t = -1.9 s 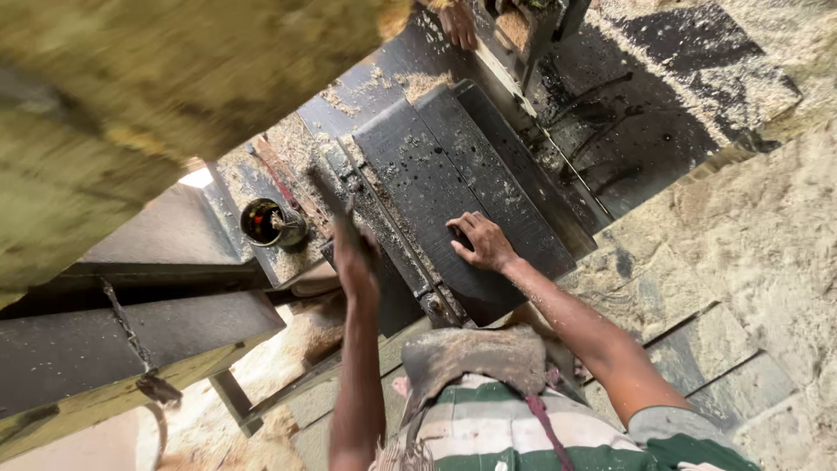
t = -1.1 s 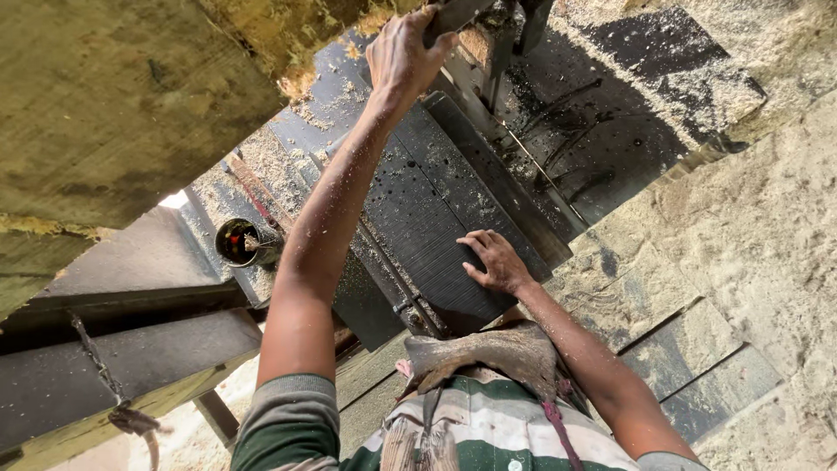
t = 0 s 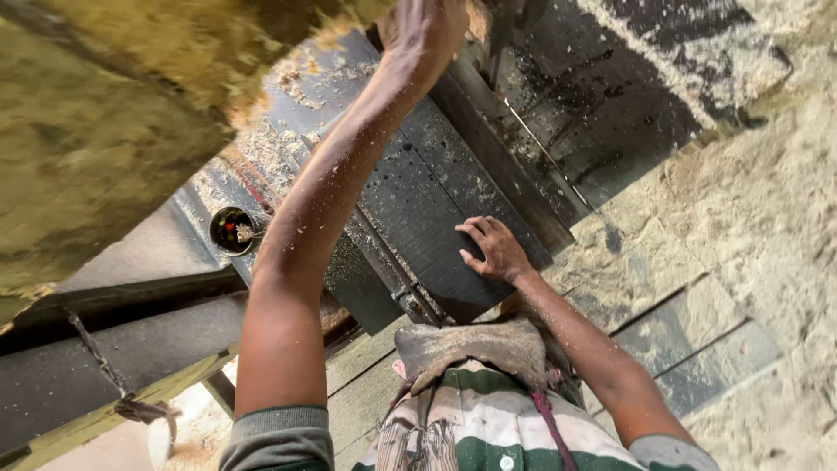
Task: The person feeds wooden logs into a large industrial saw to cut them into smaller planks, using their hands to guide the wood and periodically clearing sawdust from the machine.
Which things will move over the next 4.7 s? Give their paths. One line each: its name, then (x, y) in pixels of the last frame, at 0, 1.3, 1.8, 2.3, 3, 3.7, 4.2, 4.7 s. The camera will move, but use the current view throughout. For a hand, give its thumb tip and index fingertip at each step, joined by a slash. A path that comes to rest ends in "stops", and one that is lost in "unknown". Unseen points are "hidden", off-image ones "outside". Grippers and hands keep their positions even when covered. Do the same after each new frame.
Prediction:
left hand: (452, 17)/(439, 6) outside outside outside (429, 85)/(411, 86) (424, 245)/(419, 251) (443, 302)/(411, 306) (563, 218)/(542, 198)
right hand: (463, 254)/(461, 228) (462, 250)/(460, 225) (463, 248)/(461, 226) (465, 248)/(463, 226) (475, 245)/(470, 228) (489, 234)/(485, 219) (596, 262)/(591, 250) (710, 222)/(706, 213)

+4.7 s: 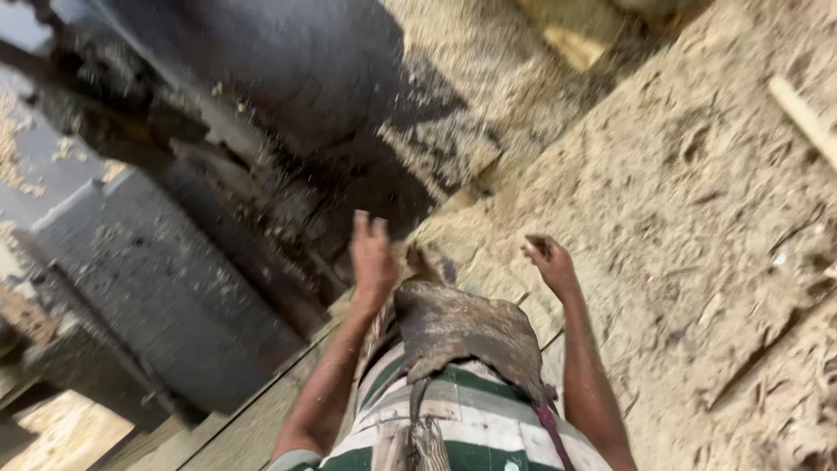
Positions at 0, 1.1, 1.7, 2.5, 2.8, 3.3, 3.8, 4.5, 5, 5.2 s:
knotted bark-covered log: hidden outside (451, 71) (437, 60) (444, 76) (469, 169) (503, 279) (503, 289) (513, 259) (500, 233)
left hand: (399, 241)/(377, 219) (480, 218)/(463, 208) (499, 238)/(480, 230) (567, 138)/(535, 147) (591, 119)/(546, 131) (554, 250)/(518, 249) (666, 377)/(612, 355) (664, 366)/(586, 364) (653, 347)/(582, 326) (637, 325)/(561, 311)
right hand: (531, 245)/(529, 236) (573, 60)/outside (528, 140)/(553, 82) (544, 125)/(558, 47) (550, 123)/(565, 63) (538, 235)/(551, 182) (607, 339)/(603, 280) (612, 351)/(618, 283) (608, 325)/(617, 258) (590, 300)/(601, 233)

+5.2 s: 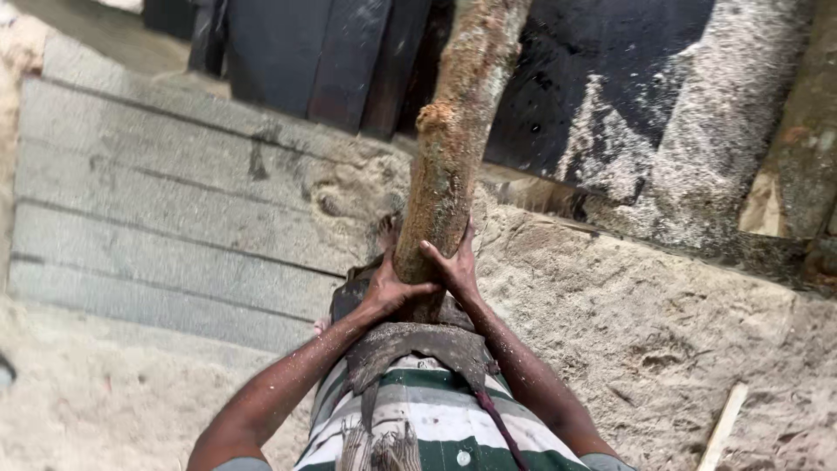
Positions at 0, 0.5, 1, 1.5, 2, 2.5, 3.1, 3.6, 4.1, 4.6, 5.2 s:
knotted bark-covered log: (460, 111) (516, 25) outside outside outside outside outside outside (444, 209) (374, 256) (385, 221)
left hand: (434, 290)/(393, 236) (465, 227)/(421, 180) (498, 163)/(451, 132) (533, 82)/(488, 55) (530, 92)/(491, 58) (387, 247)/(372, 250) (338, 240)/(331, 235) (385, 243)/(386, 236) (427, 271)/(423, 268) (388, 356)/(379, 318) (398, 363)/(363, 298)
right hand: (424, 247)/(478, 217) (450, 179)/(498, 150) (495, 93)/(539, 69) (539, 20)/(577, 17) (557, 10)/(569, 19) (593, 4)/(580, 9) (583, 157)/(574, 153) (575, 197)/(587, 198) (459, 248)/(443, 235) (412, 315)/(409, 310) (415, 311)/(418, 297)

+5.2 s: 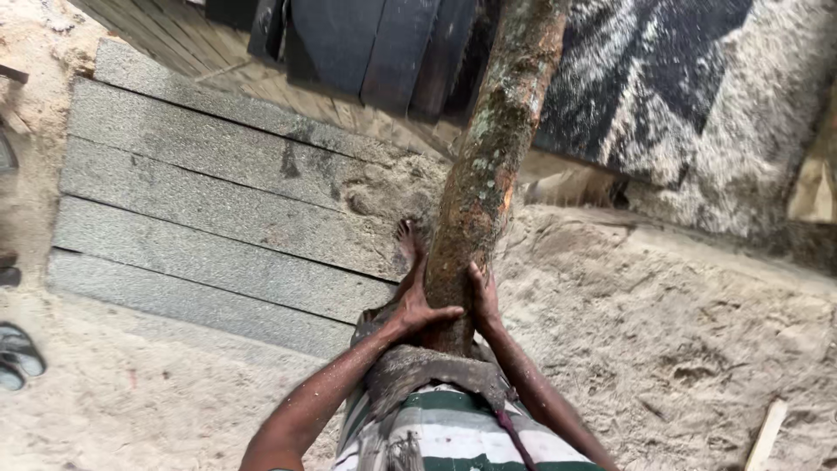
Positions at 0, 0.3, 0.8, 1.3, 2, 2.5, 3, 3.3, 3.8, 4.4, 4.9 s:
knotted bark-covered log: (497, 131) (533, 76) outside outside outside outside outside outside outside outside (526, 103)
narrow dark spacer board: (442, 55) (442, 55) (442, 55) (442, 55) (442, 55) (442, 55) (442, 55) outside outside (439, 25) (439, 25)
left hand: (460, 316)/(425, 250) (482, 277)/(448, 214) (516, 189)/(475, 143) (556, 68)/(510, 35) (514, 65)/(526, 16) (520, 14)/outside (476, 101)/(475, 92) (427, 114)/(417, 116) (390, 121)/(364, 101) (426, 202)/(412, 196) (447, 206)/(455, 217)
right hand: (476, 268)/(475, 259) (494, 237)/(495, 228) (538, 152)/(563, 137) (582, 15)/(608, 14) (574, 12)/(600, 15) outside outside outside (427, 23)/outside outside (473, 178)/(537, 157)

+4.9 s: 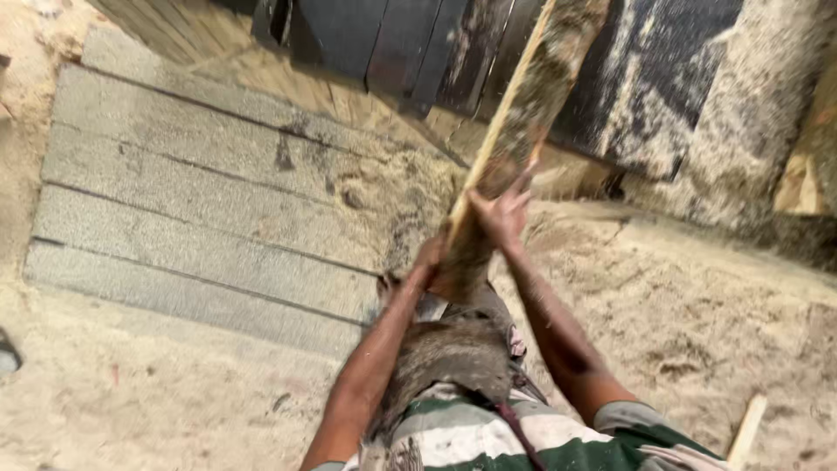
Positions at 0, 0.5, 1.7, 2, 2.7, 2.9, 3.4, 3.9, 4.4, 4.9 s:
knotted bark-covered log: (523, 118) (440, 150) outside outside outside outside outside hidden hidden hidden
left hand: (444, 224)/(454, 232) (361, 277)/(388, 285) (463, 35)/outside (460, 22)/outside outside outside outside (341, 146)/(337, 142) (343, 199)/(345, 198) (391, 107)/(379, 114)
right hand: (470, 196)/(537, 171) (379, 256)/(448, 215) outside outside outside (498, 8)/(514, 5) (496, 91)/(522, 73) (525, 51)/(566, 32) (587, 194)/(608, 201) (641, 193)/(644, 197)

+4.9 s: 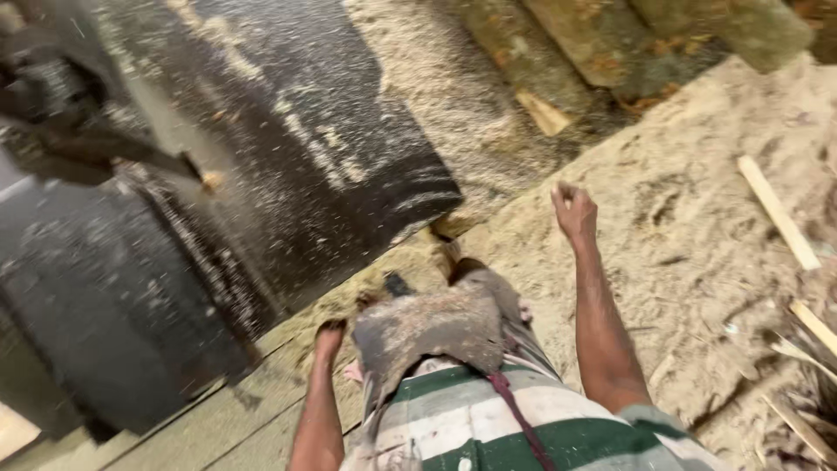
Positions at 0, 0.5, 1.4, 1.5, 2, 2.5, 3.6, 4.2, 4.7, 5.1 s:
short greenish-brown log: (585, 29) (585, 29) outside outside (454, 21) (420, 71) (440, 84) (452, 136) (444, 121) (426, 96)
left hand: (346, 315)/(346, 326) (394, 305)/(396, 309) (426, 299)/(420, 307) (428, 296)/(419, 303) (432, 292)/(422, 294) (433, 203)/(424, 205) (492, 179)/(435, 197) (536, 239)/(477, 229) (531, 227)/(464, 236) (480, 177)/(468, 185)
right hand: (554, 188)/(561, 183) outside (538, 24)/outside (533, 47)/outside (496, 72)/(528, 28) (457, 116)/(474, 59) (466, 164)/(482, 125) (502, 229)/(504, 173) (494, 216)/(508, 165) (468, 173)/(475, 132)

